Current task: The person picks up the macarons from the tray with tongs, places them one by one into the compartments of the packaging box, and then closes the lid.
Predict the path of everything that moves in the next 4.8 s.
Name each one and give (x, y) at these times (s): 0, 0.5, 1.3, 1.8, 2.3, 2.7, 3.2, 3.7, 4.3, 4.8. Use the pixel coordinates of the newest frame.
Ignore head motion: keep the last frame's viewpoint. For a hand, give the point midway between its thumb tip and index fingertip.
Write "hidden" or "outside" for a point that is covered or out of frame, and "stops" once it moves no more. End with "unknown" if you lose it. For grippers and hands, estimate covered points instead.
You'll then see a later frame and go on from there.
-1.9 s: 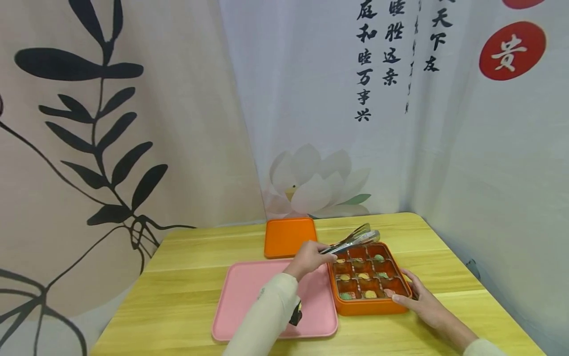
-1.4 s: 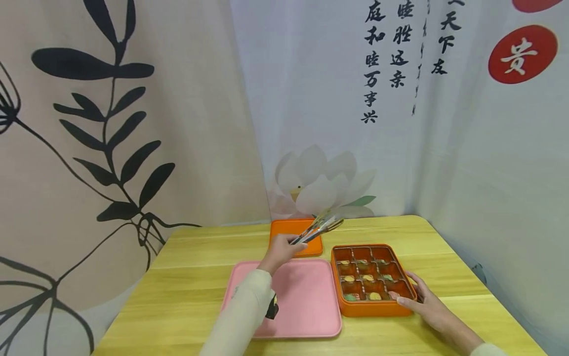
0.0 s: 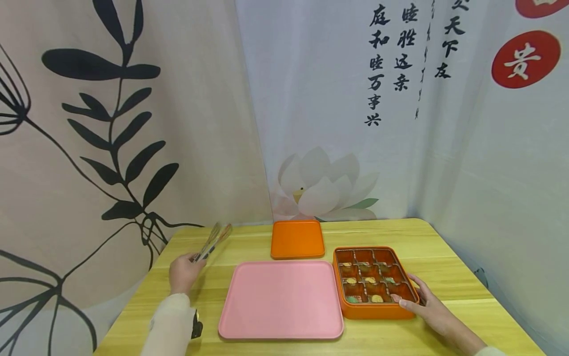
metal tongs: (208, 248) (204, 255) (202, 260) (205, 265) (206, 251) stops
left hand: (197, 258) (192, 265) (191, 267) (191, 265) (193, 256) (203, 245) (226, 222) (249, 212) (259, 222) (265, 226)
right hand: (399, 285) (399, 285) (399, 285) (399, 286) (399, 285) (405, 276) (378, 230) (323, 211) (304, 222) (306, 227)

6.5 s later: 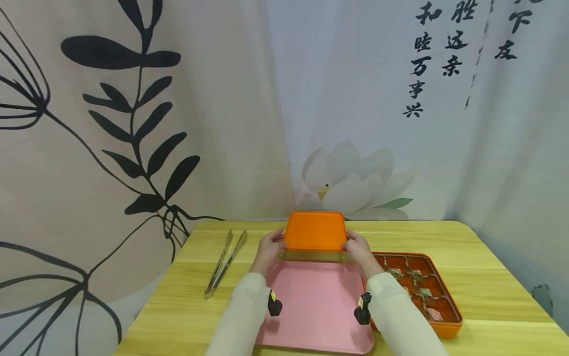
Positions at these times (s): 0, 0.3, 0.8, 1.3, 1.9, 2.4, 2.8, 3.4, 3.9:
orange square lid: (316, 231) (318, 232) (330, 235) (348, 228) (361, 217) (371, 221) (377, 228) (383, 229) (391, 233)
left hand: (279, 236) (282, 231) (293, 231) (312, 221) (324, 213) (334, 215) (338, 220) (345, 223) (352, 229)
right hand: (339, 237) (345, 237) (359, 234) (380, 226) (400, 214) (415, 219) (418, 223) (423, 224) (426, 236)

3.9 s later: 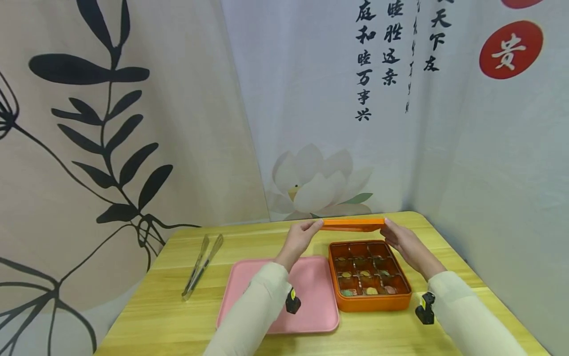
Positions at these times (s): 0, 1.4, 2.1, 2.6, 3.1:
orange square lid: (353, 224) (369, 265) stops
left hand: (316, 221) (334, 277) (336, 281) (334, 265) (335, 270)
right hand: (378, 222) (397, 273) (398, 277) (393, 267) (393, 272)

